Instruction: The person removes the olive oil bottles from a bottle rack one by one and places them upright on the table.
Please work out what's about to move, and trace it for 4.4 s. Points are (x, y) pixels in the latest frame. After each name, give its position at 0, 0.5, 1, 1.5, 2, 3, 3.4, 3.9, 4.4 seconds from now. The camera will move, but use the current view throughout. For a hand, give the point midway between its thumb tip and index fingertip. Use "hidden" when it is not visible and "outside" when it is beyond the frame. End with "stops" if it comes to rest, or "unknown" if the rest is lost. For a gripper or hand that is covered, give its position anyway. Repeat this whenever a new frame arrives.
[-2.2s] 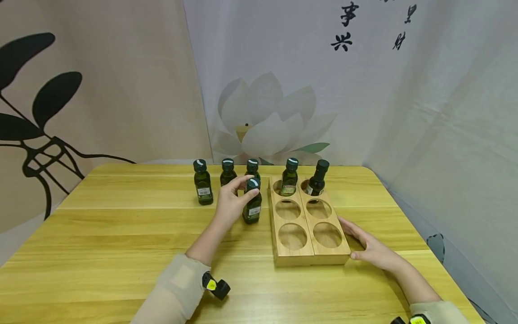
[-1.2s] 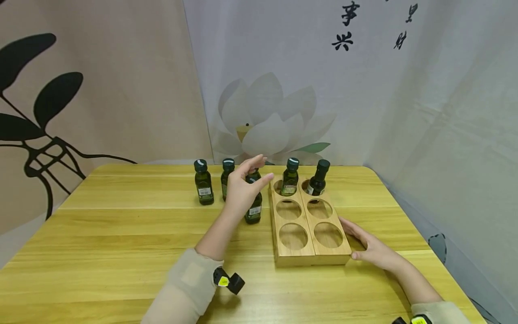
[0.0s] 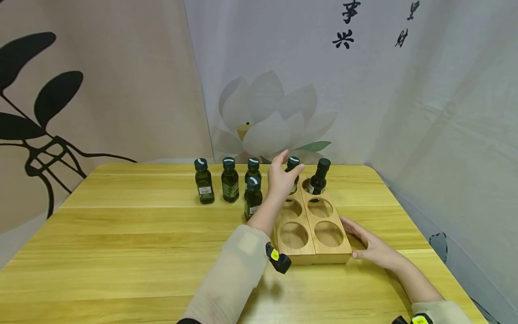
small green olive oil bottle: (293, 177) (292, 176) (292, 176) (294, 170) (296, 157) (269, 149) (247, 150) (227, 159) (228, 180)
left hand: (291, 156) (290, 160) (292, 160) (295, 149) (298, 136) (271, 120) (247, 122) (226, 136) (225, 158)

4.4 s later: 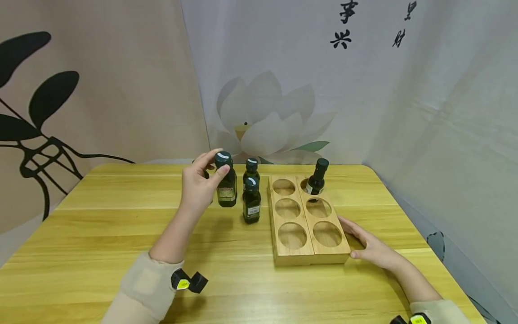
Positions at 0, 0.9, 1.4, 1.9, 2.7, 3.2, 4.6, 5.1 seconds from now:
small green olive oil bottle: (226, 181) (224, 200) stops
left hand: (222, 158) (221, 180) (221, 184) (223, 172) (275, 168) (303, 165) (317, 161) (318, 163)

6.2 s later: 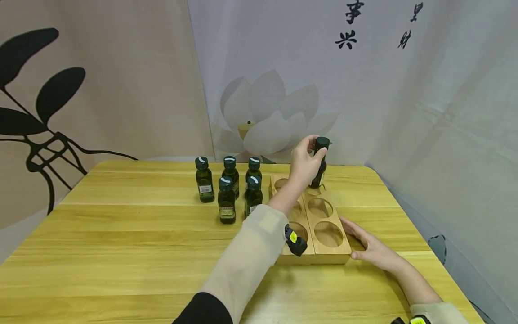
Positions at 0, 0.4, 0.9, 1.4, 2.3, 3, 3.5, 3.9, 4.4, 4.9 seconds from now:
dark round olive oil bottle: (318, 164) (319, 155) (310, 143) (285, 136) (214, 131) (195, 154) (196, 175) (197, 186) (198, 195) (199, 202)
left hand: (318, 142) (320, 131) (311, 116) (285, 106) (207, 101) (185, 126) (186, 151) (188, 164) (189, 175) (190, 183)

